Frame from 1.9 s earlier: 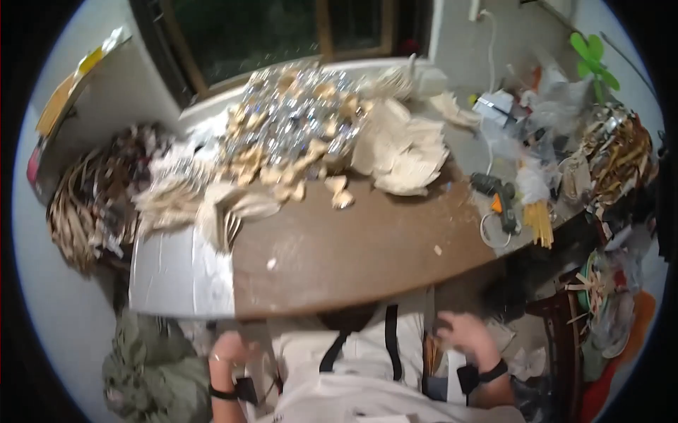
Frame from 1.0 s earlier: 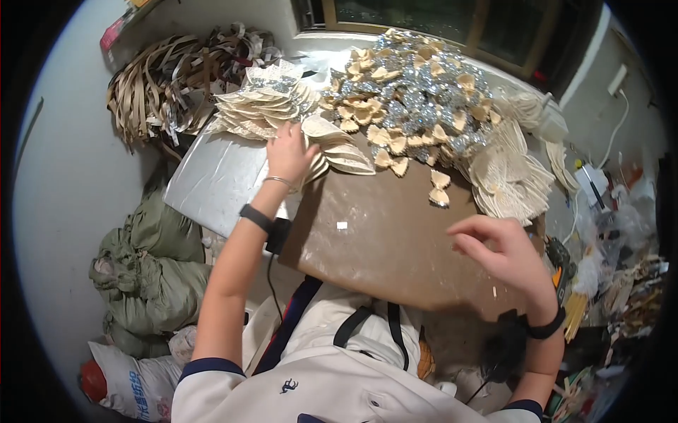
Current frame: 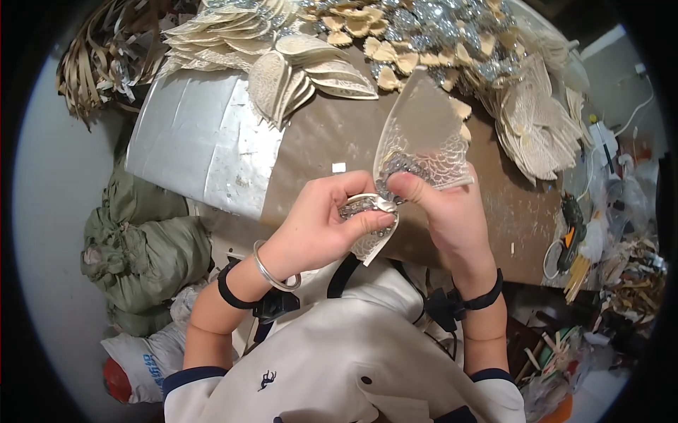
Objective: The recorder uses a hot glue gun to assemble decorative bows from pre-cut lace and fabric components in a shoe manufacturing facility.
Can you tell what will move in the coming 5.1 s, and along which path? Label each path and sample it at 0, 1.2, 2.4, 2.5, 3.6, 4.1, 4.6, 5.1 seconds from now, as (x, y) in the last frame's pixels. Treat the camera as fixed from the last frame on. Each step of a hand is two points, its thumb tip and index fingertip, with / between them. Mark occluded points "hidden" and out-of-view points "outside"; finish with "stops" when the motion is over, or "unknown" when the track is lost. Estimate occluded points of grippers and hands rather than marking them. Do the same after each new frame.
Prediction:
cream lace bow with silver glitter center: (392, 197) outside hidden hidden hidden hidden hidden hidden
cream lace bow with silver glitter center: (284, 69) (284, 69) (373, 160) (371, 159) outside hidden hidden hidden
cream lace bow with silver glitter center: hidden hidden (276, 59) (276, 59) (278, 62) (366, 165) (355, 132) (233, 4)
left hand: (388, 218)/(372, 210) (272, 31)/(260, 17) (364, 184)/(357, 178) (364, 183)/(358, 175) (282, 84)/(271, 59) (370, 189)/(368, 177) (357, 156)/(348, 148) (249, 25)/(235, 8)
right hand: (389, 182)/(385, 166) (401, 128)/(390, 121) (375, 150)/(373, 132) (374, 147)/(370, 131) (373, 146)/(363, 141) (365, 150)/(363, 140) (367, 115)/(363, 110) (403, 135)/(392, 127)

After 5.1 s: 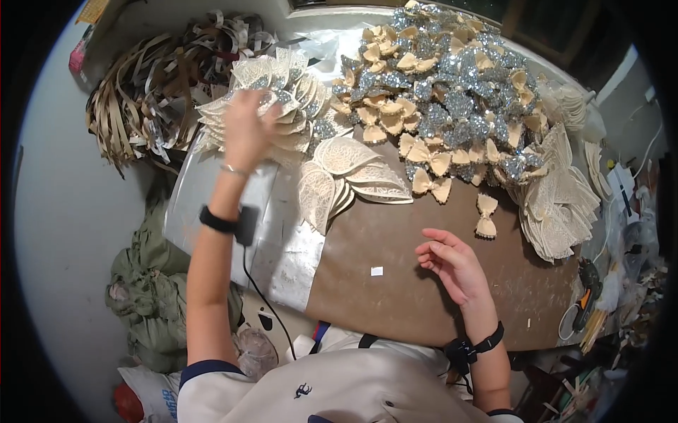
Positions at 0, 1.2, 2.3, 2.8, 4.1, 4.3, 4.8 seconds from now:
cream lace bow with silver glitter center: (324, 169) (406, 280) (368, 268) (257, 91) hidden hidden hidden
cream lace bow with silver glitter center: hidden hidden (326, 171) (326, 171) (401, 282) (387, 253) (258, 95)
left hand: (283, 120)/(267, 98) (396, 311)/(389, 301) (363, 274)/(359, 266) (286, 130)/(274, 111) (394, 311)/(394, 302) (371, 267)/(367, 258) (264, 105)/(258, 95)
right hand: (434, 244)/(424, 233) (405, 280)/(399, 267) (407, 267)/(399, 255) (428, 279)/(421, 275) (400, 289)/(400, 272) (404, 270)/(396, 259) (427, 267)/(416, 259)

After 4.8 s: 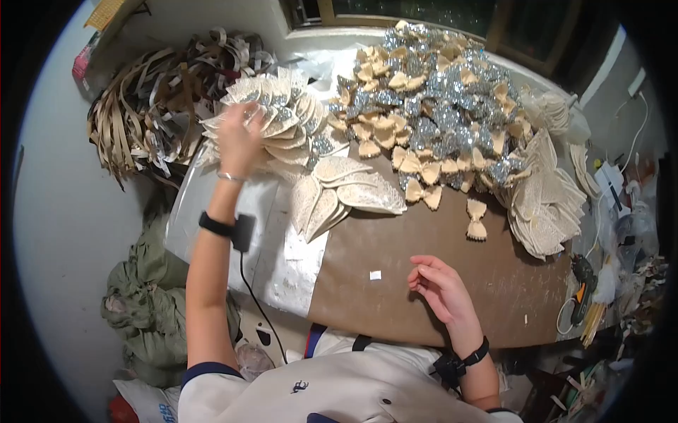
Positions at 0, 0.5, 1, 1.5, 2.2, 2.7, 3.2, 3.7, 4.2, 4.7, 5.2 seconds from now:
cream lace bow with silver glitter center: (320, 180) (318, 197) (360, 284) (386, 292) (255, 105) hidden hidden hidden hidden hidden hidden
cream lace bow with silver glitter center: hidden hidden (309, 211) (309, 211) (309, 211) (321, 224) (394, 299) (384, 272) (232, 101) hidden hidden
cream lace bow with silver glitter center: hidden hidden hidden hidden hidden hidden (338, 210) (338, 210) (338, 210) (338, 210) (338, 237)
left hand: (268, 120)/(263, 111) (309, 207)/(306, 196) (355, 292)/(355, 291) (381, 309)/(381, 304) (266, 116)/(254, 98) (312, 242)/(315, 230) (392, 314)/(388, 307) (380, 290)/(379, 282) (247, 102)/(234, 109) (325, 192)/(321, 170) (332, 247)/(330, 246)
right hand: (422, 268)/(412, 261) (396, 285)/(385, 281) (364, 287)/(357, 268) (384, 287)/(390, 260) (428, 271)/(416, 263) (399, 282)/(387, 272) (394, 297)/(395, 280) (385, 269)/(387, 250) (424, 246)/(416, 237) (438, 258)/(431, 253) (389, 286)/(381, 274)

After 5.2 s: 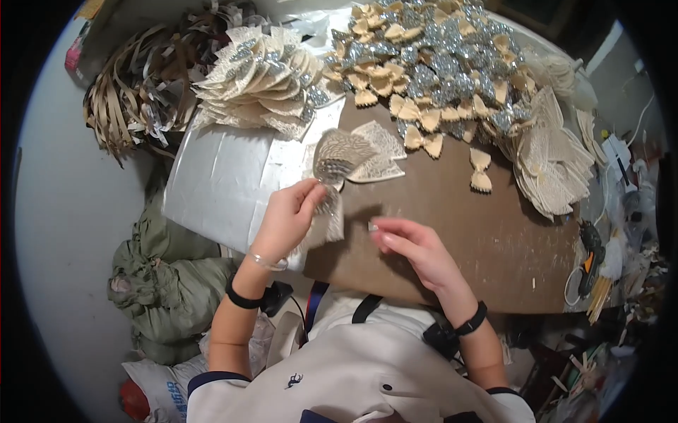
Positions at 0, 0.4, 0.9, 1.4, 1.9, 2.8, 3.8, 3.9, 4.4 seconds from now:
cream lace bow with silver glitter center: (331, 182) (387, 249) (390, 249) (257, 68) hidden hidden hidden hidden hidden
cream lace bow with silver glitter center: (367, 165) (367, 165) (367, 165) (367, 165) (367, 165) (415, 263) (351, 185) (248, 81) (229, 40)
left hand: (324, 194)/(323, 194) (389, 265)/(389, 252) (390, 265)/(388, 255) (263, 79)/(262, 84) (293, 102)/(286, 92) (388, 246)/(403, 244) (350, 200)/(352, 201) (250, 89)/(260, 92) (222, 37)/(226, 43)
right hand: (386, 235)/(378, 222) (387, 240)/(385, 227) (393, 237)/(398, 209) (422, 233)/(413, 219) (410, 230)/(403, 222) (429, 254)/(419, 239) (403, 204)/(396, 181) (397, 84)/(389, 74) (433, 150)/(426, 137)

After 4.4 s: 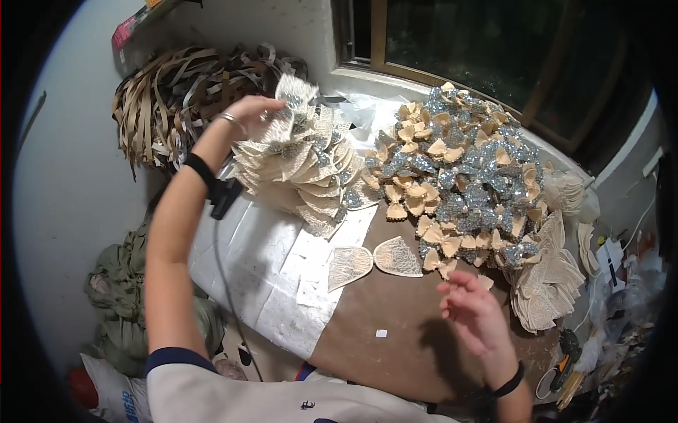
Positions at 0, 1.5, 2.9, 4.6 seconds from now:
cream lace bow with silver glitter center: (374, 260) (408, 360) (272, 118) hidden
left hand: (282, 102)/(283, 109) (406, 371)/(405, 364) (278, 116)/(262, 103) (309, 359)/(303, 346)
right hand: (456, 292)/(452, 276) (410, 360)/(416, 338) (419, 335)/(415, 326) (333, 340)/(328, 343)

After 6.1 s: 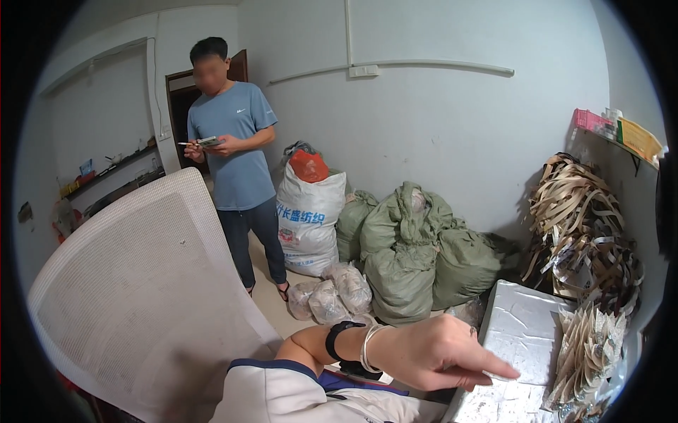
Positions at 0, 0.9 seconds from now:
left hand: (480, 381)/(516, 367) outside
right hand: outside outside/(440, 420)

